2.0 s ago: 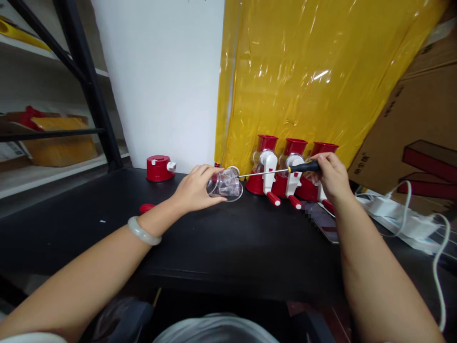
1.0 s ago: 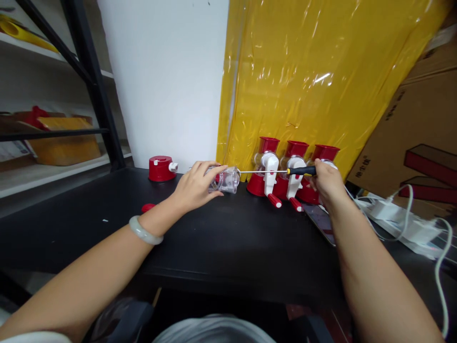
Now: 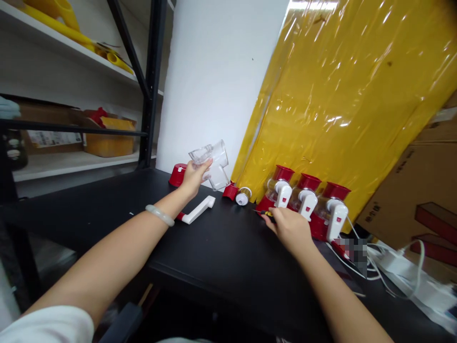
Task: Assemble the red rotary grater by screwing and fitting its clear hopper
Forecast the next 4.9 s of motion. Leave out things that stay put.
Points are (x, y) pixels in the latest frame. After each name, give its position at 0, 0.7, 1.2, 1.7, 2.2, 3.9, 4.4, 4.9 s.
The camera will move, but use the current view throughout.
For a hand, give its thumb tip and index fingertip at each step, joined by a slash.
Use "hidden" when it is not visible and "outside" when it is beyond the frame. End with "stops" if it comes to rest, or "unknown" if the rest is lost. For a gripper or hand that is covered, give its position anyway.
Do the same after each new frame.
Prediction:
clear plastic hopper: (213, 164) (223, 173) (246, 175) (246, 171) (257, 159) (245, 192) (239, 187) (234, 183)
black and yellow screwdriver: (268, 213) (258, 225) stops
red grater base with white knob: (179, 175) (179, 175) (179, 175) (184, 175) (227, 193) (236, 223) (237, 223) (226, 214)
left hand: (212, 159)/(205, 159) (221, 165)/(215, 167) (212, 166)/(204, 153) (192, 180)/(186, 167) (229, 203)/(233, 177) (242, 224)/(239, 204) (243, 224)/(239, 203) (226, 215)/(232, 197)
right hand: (266, 215)/(272, 216) (247, 225)/(254, 208) (248, 184)/(262, 176) (253, 173)/(259, 167) (263, 140)/(270, 137) (237, 153)/(248, 162) unknown

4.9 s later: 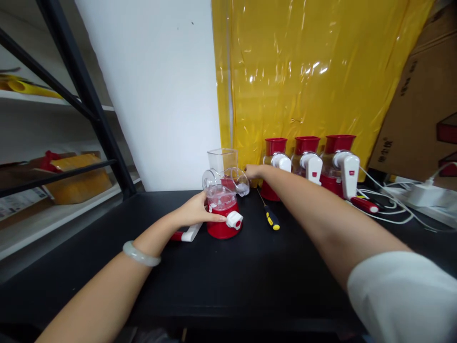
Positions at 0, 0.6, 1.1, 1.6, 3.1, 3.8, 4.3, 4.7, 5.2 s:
metal grating drum: (243, 187) (243, 188) (244, 172) (251, 179) (225, 183) stops
white crank handle with red grip: (191, 232) (191, 232) (191, 232) (191, 232) (187, 202) (185, 201) (195, 192) (193, 191) (197, 192)
left hand: (226, 218)/(227, 195) (222, 197)/(204, 166) (218, 196)/(201, 168) (215, 196)/(198, 170) (195, 194)/(189, 189) (190, 196)/(195, 179) (196, 197)/(201, 174) (205, 197)/(202, 162) (204, 199)/(206, 162)
right hand: (238, 180)/(244, 174) (238, 178)/(247, 177) (250, 159)/(246, 157) (260, 165)/(261, 164) (237, 188)/(232, 167) (239, 182)/(237, 165) (238, 182)/(236, 164) (237, 180)/(238, 163) (239, 182)/(240, 166)

